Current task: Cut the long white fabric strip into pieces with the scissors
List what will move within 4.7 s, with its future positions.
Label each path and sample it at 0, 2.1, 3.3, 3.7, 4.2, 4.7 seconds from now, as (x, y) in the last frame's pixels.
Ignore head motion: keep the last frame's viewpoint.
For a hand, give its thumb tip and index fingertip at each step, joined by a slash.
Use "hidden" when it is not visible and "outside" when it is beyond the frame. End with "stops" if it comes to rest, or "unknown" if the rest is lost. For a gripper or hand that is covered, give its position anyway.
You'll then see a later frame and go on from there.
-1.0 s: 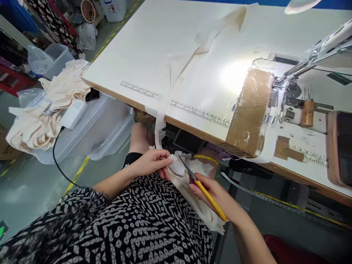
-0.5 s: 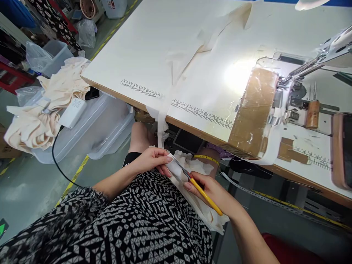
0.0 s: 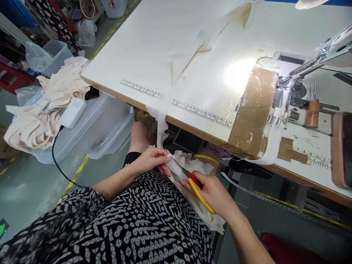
scissors with yellow and red handles: (194, 185) (237, 220) (188, 176) (186, 172) (192, 182) (208, 191)
long white fabric strip: (169, 95) (187, 94) (189, 102) (190, 99) (195, 89) (183, 97)
left hand: (176, 157)/(171, 162) (167, 149)/(162, 153) (163, 156)/(162, 160) (164, 156)/(160, 162) (172, 133)/(170, 125) (129, 146)/(126, 146)
right hand: (181, 181)/(198, 188) (221, 218)/(223, 217) (176, 173)/(192, 178) (173, 170)/(190, 174) (180, 178)/(197, 185) (194, 186)/(207, 194)

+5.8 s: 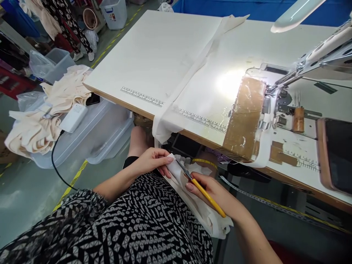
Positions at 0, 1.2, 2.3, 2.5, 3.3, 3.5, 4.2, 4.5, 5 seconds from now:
scissors with yellow and red handles: (199, 186) (200, 185) (236, 230) (244, 240) (187, 186) (186, 185) (190, 187) (199, 192) (203, 192)
long white fabric strip: (179, 92) (181, 89) (194, 108) (198, 108) (194, 109) (195, 109) (200, 99) (199, 102) (183, 99)
left hand: (176, 158)/(172, 164) (183, 165)/(179, 168) (168, 158)/(163, 160) (170, 166)/(164, 171) (164, 164)/(161, 170) (163, 164)/(161, 170) (161, 150)/(159, 142) (167, 142)/(167, 145) (152, 159)/(157, 157)
right hand: (183, 185)/(196, 190) (182, 178)/(191, 181) unknown

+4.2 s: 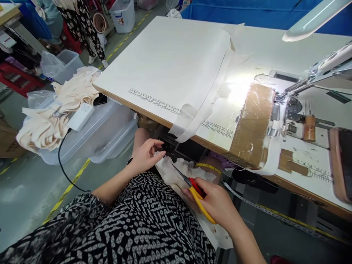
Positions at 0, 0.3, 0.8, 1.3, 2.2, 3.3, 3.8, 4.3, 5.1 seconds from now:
scissors with yellow and red handles: (195, 191) (203, 197) (207, 197) (203, 192) (194, 189) (224, 210) (239, 228) (253, 246) (202, 188)
long white fabric strip: (208, 103) (206, 105) (190, 103) (193, 101) (190, 103) (190, 105) (192, 120) (213, 112) (208, 111)
left hand: (166, 151)/(165, 144) (173, 145)/(171, 148) (157, 160)/(161, 159) (177, 165)/(174, 170) (174, 162)/(171, 168) (191, 91)/(187, 90) (204, 86)/(206, 93) (174, 165)/(171, 165) (175, 160)/(171, 166)
right hand: (183, 187)/(199, 195) (190, 192)/(203, 200) (192, 190)/(201, 196) (187, 190)/(199, 196) (180, 186)/(197, 193) (207, 195)/(208, 198) unknown

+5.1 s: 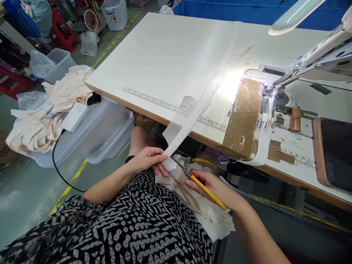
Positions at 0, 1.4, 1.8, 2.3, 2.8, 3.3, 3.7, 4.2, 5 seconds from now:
scissors with yellow and red handles: (198, 182) (262, 171) (265, 125) (278, 131) stops
long white fabric strip: (201, 106) (204, 101) (191, 95) (168, 100) (171, 102) (174, 100) (173, 100) (182, 98) (203, 92)
smartphone in pinkish case: (335, 154) (335, 154) (335, 154) (347, 147) outside outside outside stops
left hand: (171, 156)/(168, 162) (174, 142)/(173, 135) (168, 138)/(165, 140) (145, 148)/(144, 148) (186, 168)/(188, 171) (185, 166)/(189, 161) (189, 176)/(185, 175) (198, 174)/(192, 176) (215, 115)/(204, 119)
right hand: (182, 182)/(197, 185) (235, 160)/(254, 174) (269, 123)/(276, 129) (347, 152)/outside (346, 162)/outside outside (341, 163)/(331, 152) outside outside

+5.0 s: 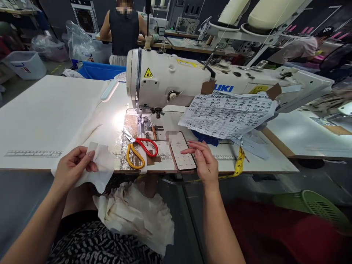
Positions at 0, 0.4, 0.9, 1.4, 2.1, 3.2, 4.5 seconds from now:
right hand: (196, 151)/(189, 147) (198, 150)/(189, 149) (209, 148)/(197, 150) (198, 151)/(188, 155) (207, 151)/(197, 154) (202, 149)/(192, 144) (180, 169)/(195, 151)

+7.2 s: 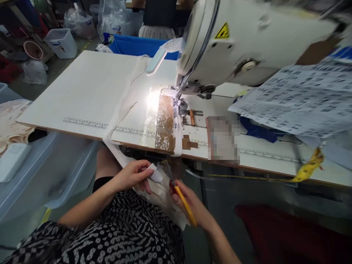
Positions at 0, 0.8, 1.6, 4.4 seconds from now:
scissors with yellow and red handles: (179, 194) (168, 193) (165, 188) hidden
long white fabric strip: (114, 123) (115, 123) (118, 121) (125, 124)
left hand: (157, 169)/(154, 175) (149, 167)/(147, 175) (151, 171)/(147, 179) (111, 105)/(114, 105)
right hand: (169, 194)/(173, 197) (158, 193)/(171, 195) (156, 188)/(168, 192) unknown

